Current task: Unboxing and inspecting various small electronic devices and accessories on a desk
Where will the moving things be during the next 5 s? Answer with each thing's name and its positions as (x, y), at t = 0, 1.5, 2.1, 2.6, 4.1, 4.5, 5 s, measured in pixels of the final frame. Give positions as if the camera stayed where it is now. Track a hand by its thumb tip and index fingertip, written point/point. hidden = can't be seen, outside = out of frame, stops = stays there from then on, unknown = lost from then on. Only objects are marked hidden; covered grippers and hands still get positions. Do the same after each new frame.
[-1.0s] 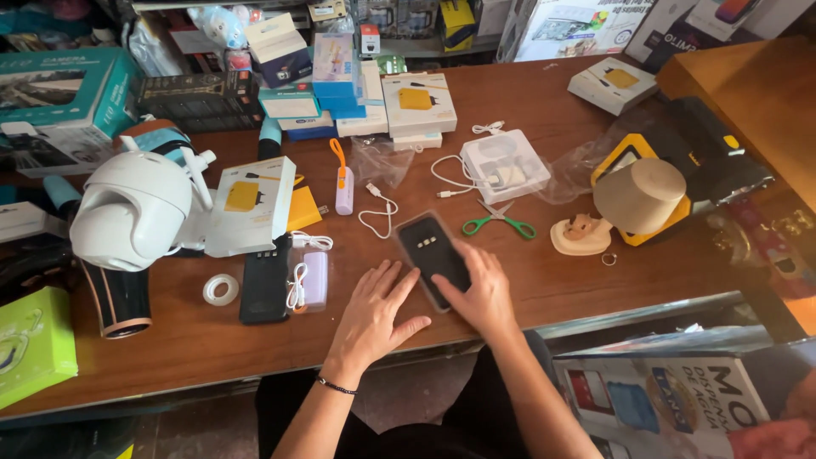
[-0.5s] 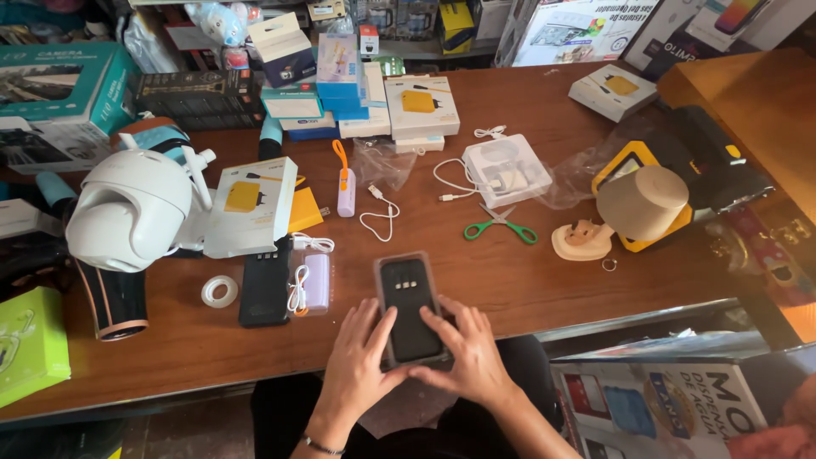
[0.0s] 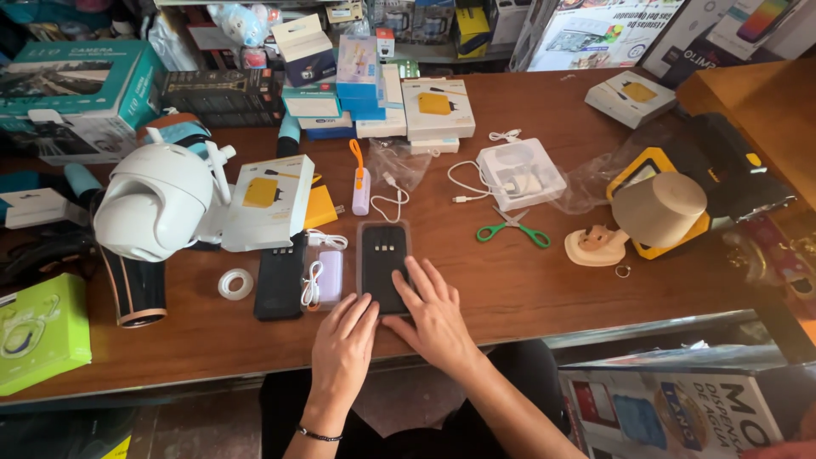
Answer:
white plastic tray with charger: (520, 173) (520, 173) (489, 164) (511, 165) (497, 168) (496, 167) (509, 164)
looped white USB cable: (464, 181) (464, 181) (447, 187) (472, 190) (494, 178) stops
small bundled white cable: (505, 135) (505, 135) (482, 114) stops
left hand: (375, 320)/(378, 304) (397, 320)/(394, 310) (396, 315)/(395, 309) (397, 315)/(397, 308) (400, 321)/(401, 311) stops
right hand: (386, 320)/(396, 275) (464, 207)/(506, 168) (466, 200)/(482, 180) (514, 199)/(509, 185) (531, 203)/(540, 173) (502, 197)/(512, 181) (508, 202)/(521, 183)

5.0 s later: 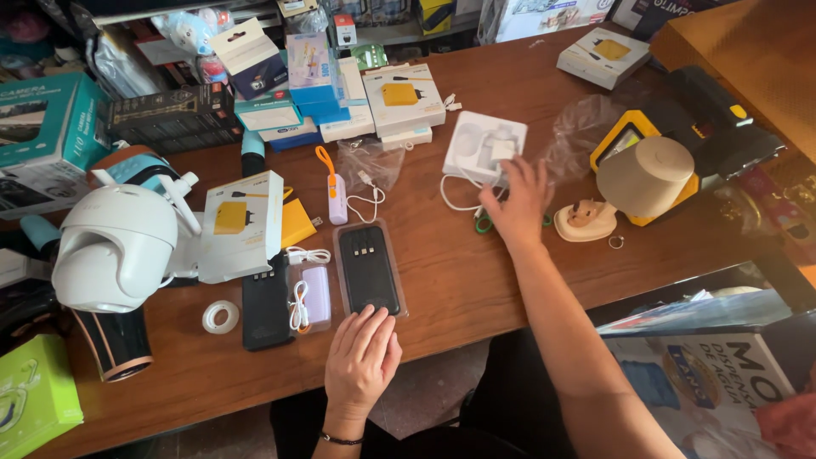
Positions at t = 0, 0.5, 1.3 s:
white plastic tray with charger: (485, 148) (496, 142) (507, 139)
right hand: (488, 188)/(499, 166) (510, 178)/(513, 161) (489, 169)/(493, 158)

